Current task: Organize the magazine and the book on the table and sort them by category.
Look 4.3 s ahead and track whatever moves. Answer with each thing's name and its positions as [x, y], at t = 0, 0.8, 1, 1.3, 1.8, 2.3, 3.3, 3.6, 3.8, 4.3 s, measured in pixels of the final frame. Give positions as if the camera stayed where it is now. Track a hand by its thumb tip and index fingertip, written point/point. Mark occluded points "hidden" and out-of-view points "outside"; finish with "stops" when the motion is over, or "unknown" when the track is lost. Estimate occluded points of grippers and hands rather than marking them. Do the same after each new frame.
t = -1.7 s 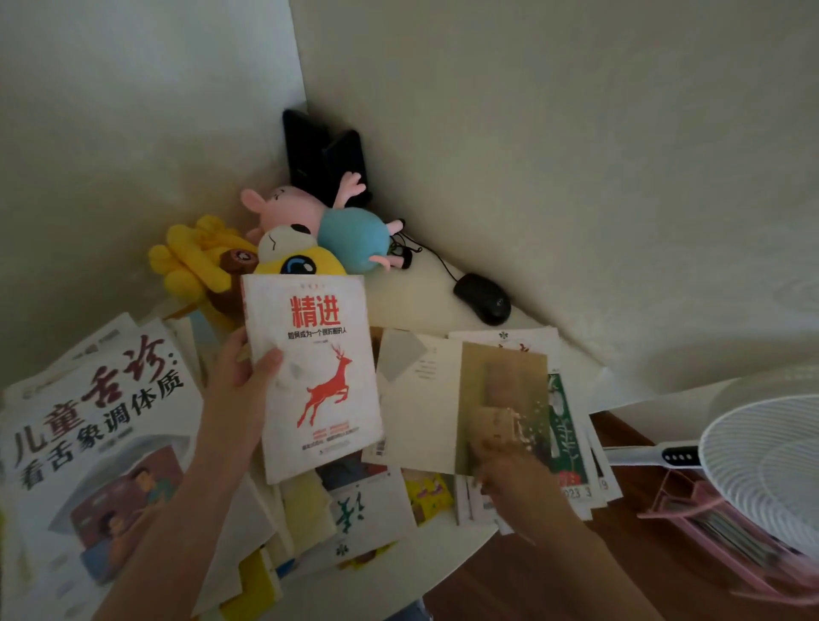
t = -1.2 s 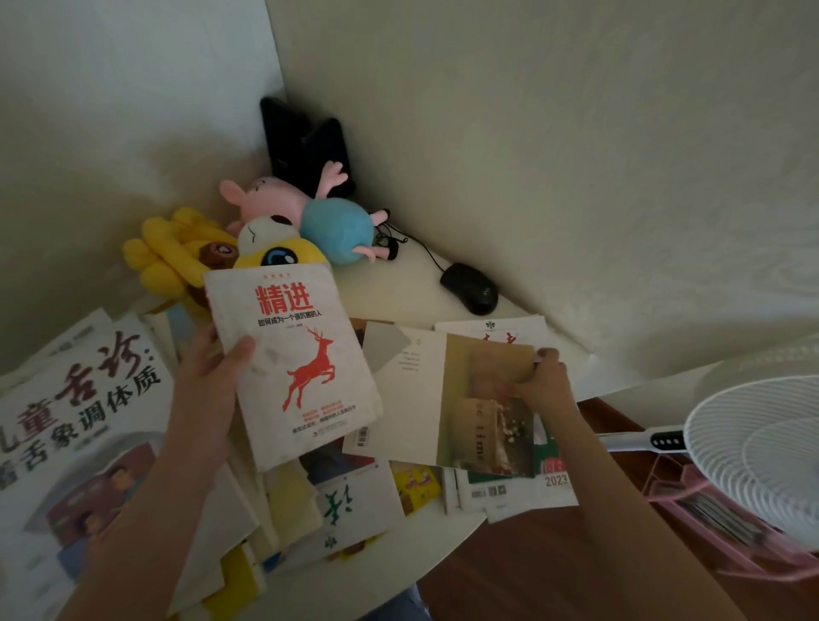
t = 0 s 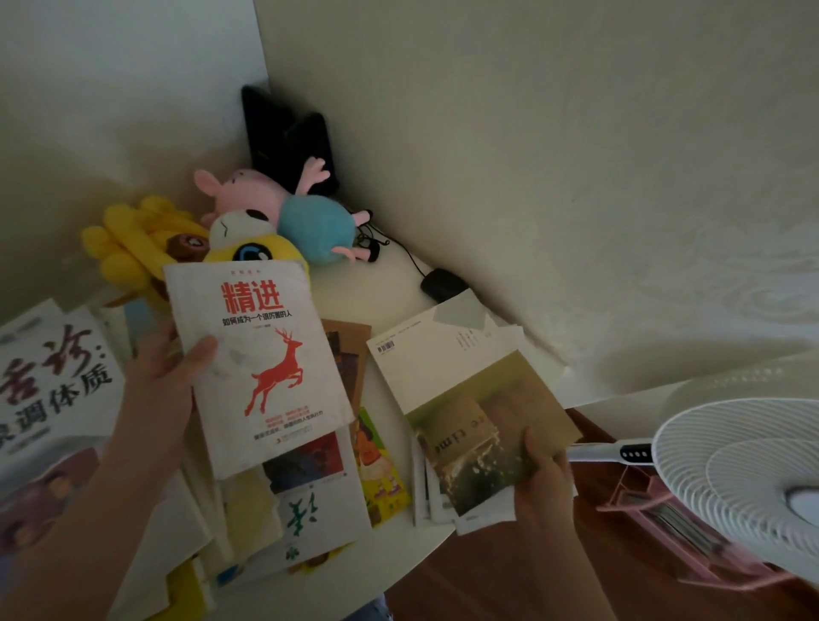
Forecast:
white book with red deer: [260, 366] [266, 376] [267, 375] [270, 376] [269, 366] [258, 348] [313, 417] [303, 446] stops
magazine with red temple painting and olive back: [471, 399] [489, 299] [545, 365] [480, 408] [485, 415] [513, 380] stops
Reader magazine with red picture and green title: [311, 497] [311, 497] [311, 497] [311, 497] [311, 497] [305, 485] [474, 358] [421, 384] [419, 398] [486, 372]
white magazine with dark photo and calligraphy: hidden hidden hidden hidden hidden hidden [449, 239] [423, 249] [328, 333] [334, 364]
left hand: [214, 337]/[215, 306] [227, 338]/[223, 308] [229, 337]/[227, 307] [230, 337]/[226, 309] [220, 335]/[223, 304] [205, 324]/[205, 292] [302, 385]/[295, 386] [356, 347]/[373, 364] [339, 355]/[360, 357] [288, 337]/[302, 331]
right hand: [523, 434]/[536, 429] [597, 340]/[608, 304] [633, 237]/[619, 269] [495, 352]/[519, 331] [437, 415]/[476, 360] [313, 469]/[353, 435] [528, 380]/[522, 359] [478, 395]/[467, 383] [481, 410]/[468, 392] [541, 398]/[528, 382]

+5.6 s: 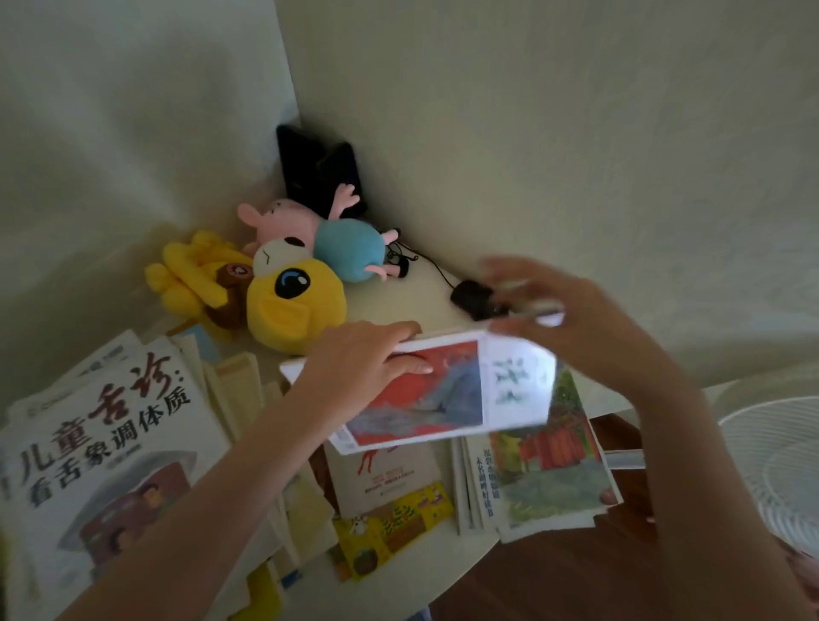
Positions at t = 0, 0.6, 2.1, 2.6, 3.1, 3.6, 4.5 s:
white book with red deer: [384, 471] [384, 471] [397, 404] [335, 390] [332, 385] [321, 365] [399, 431]
Reader magazine with red picture and green title: [429, 391] [463, 375] [502, 432] stops
brown kraft-paper booklet: [308, 384] [308, 384] [308, 384] [363, 383] [368, 404] [409, 378] [394, 424]
left hand: [439, 356]/[415, 329] [415, 351]/[414, 356] [394, 405]/[376, 379] [314, 383]/[302, 354] [291, 383]/[284, 352] [284, 365]/[279, 342] [378, 414]/[352, 406]
right hand: [490, 324]/[480, 265] [499, 401]/[521, 350] [401, 419]/[405, 394] [381, 400]/[384, 403] [463, 345]/[458, 330] [494, 356]/[486, 344] [443, 467]/[428, 442]

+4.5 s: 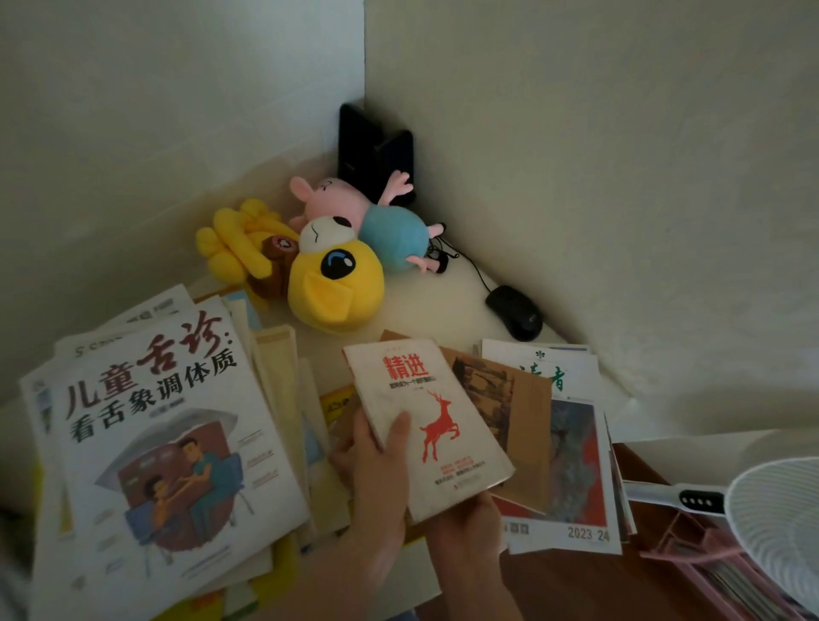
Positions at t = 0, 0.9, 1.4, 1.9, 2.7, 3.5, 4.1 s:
white book with red deer: [429, 425] [417, 387] [409, 355] [418, 355] [347, 287] [337, 293] [352, 317]
brown kraft-paper booklet: [505, 416] [493, 429] [472, 434] [452, 420] [365, 405] [356, 405] [374, 419]
yellow and orange children's books: [339, 412] [339, 412] [339, 412] [339, 412] [373, 499] [395, 479] [523, 384]
left hand: [409, 405]/[382, 392] [398, 375]/[390, 352] [387, 349]/[384, 313] [392, 353]/[388, 323] [325, 290]/[320, 248] [315, 294]/[309, 254] [328, 311]/[327, 275]
right hand: [464, 468]/[453, 440] [501, 464]/[495, 452] [499, 406]/[480, 388] [500, 395]/[469, 388] [376, 454]/[401, 428] [404, 425]/[409, 398] [558, 357]/[577, 348]

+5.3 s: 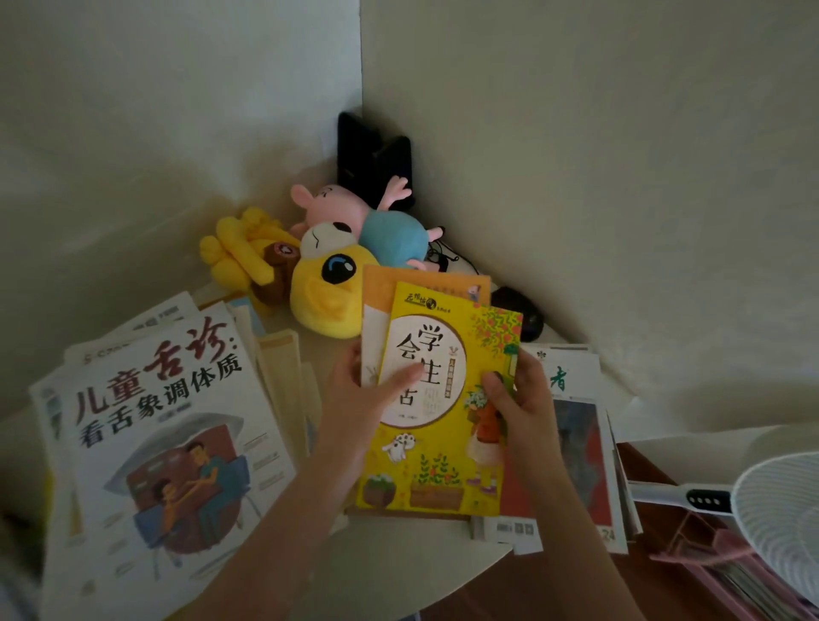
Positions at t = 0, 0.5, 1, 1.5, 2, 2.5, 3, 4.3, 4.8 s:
yellow and orange children's books: [442, 397] [458, 381] [420, 373] [441, 348] outside hidden hidden hidden hidden
left hand: [416, 365]/[396, 340] [376, 332]/[395, 329] [379, 397]/[370, 379] [407, 355]/[381, 311] outside unknown
right hand: [484, 376]/[500, 346] [516, 357]/[524, 326] [451, 380]/[457, 359] [470, 368]/[506, 334] [145, 403]/[72, 286] unknown

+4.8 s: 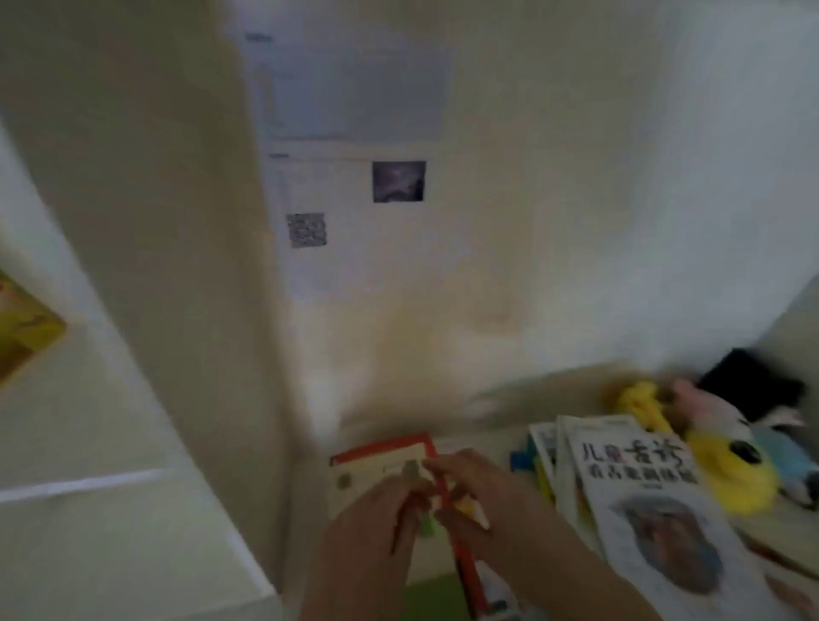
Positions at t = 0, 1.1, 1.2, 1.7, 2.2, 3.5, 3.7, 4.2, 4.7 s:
white tongue diagnosis book: [665, 525] [729, 547] [735, 555] [781, 563] [752, 563] [710, 577] stops
Reader magazines with colorful pagoda cover: hidden [651, 466] [663, 468] [667, 513] [665, 499] [766, 430] [773, 411] [797, 445] [797, 452]
left hand: [422, 500]/[452, 487] [643, 522]/[606, 480] [650, 517]/[623, 478] [603, 516]/[564, 487] [617, 511]/[570, 481] [669, 408]/[700, 384] [710, 360]/[664, 291] [694, 499]/[683, 476] [715, 479]/[676, 449]
right hand: [417, 490]/[407, 441] [727, 558]/[745, 543] [744, 565]/[757, 552] [804, 577]/[801, 559] [774, 582]/[781, 562] [697, 412]/[699, 404] [755, 420]/[750, 414] [770, 526]/[769, 515] [777, 545]/[768, 523]

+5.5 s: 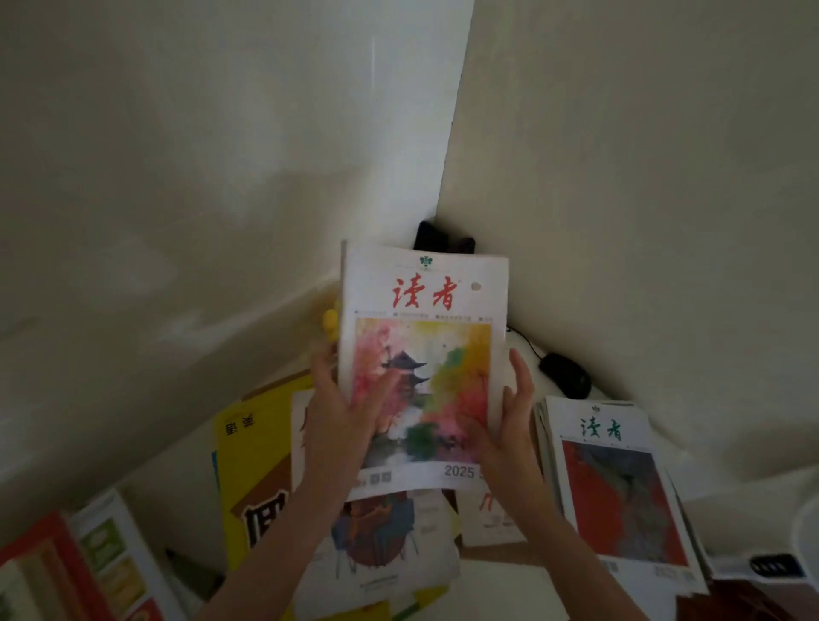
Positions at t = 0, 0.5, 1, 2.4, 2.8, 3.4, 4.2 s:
white tongue diagnosis book: [380, 528] [380, 528] [380, 528] [489, 473] [484, 481] stops
Reader magazines with colorful pagoda cover: [422, 371] [630, 476] [627, 477] [596, 490] stops
large yellow English workbook: [262, 493] [262, 493] [262, 493] [321, 510] [310, 475] [357, 387] [247, 533]
left hand: [396, 370]/[349, 335] [581, 456]/[556, 436] [564, 458]/[548, 447] [260, 490]/[222, 468] [294, 423]/[259, 379] [195, 374]/[149, 350] [187, 576]/[179, 540]
right hand: [465, 413]/[505, 351] [651, 505]/[677, 460] [630, 503]/[646, 467] [505, 461]/[518, 432] [345, 419]/[360, 333] [362, 320]/[357, 326] [381, 503]/[414, 475]

